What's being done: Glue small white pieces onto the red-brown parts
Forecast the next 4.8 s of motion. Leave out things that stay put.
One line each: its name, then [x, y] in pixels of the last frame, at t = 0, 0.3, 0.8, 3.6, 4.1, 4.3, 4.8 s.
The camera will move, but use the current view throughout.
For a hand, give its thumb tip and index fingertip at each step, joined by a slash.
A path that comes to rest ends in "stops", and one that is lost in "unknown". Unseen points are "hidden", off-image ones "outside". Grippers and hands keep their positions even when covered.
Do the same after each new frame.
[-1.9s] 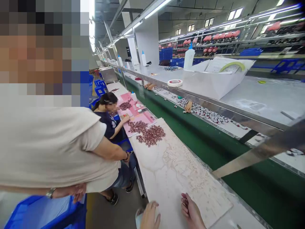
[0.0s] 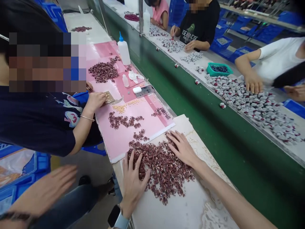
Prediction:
bunch of red-brown parts: [132, 132] [132, 132] [132, 132] [132, 132] [132, 132] [165, 159] [165, 164]
left hand: [146, 167]/[142, 152] [151, 174]/[146, 159] [162, 179]/[159, 166] outside outside/[191, 219] [183, 213]/[182, 188] [163, 168]/[157, 153]
right hand: [168, 146]/[165, 137] [176, 162]/[173, 148] [173, 172]/[174, 164] unknown

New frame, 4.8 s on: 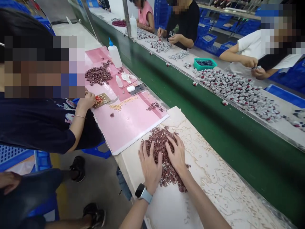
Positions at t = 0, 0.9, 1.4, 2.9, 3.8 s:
bunch of red-brown parts: [162, 153] [170, 156] outside hidden hidden
left hand: [159, 153]/[153, 141] [172, 153]/[172, 147] outside unknown
right hand: [167, 144]/[166, 137] [176, 149]/[173, 145] outside unknown

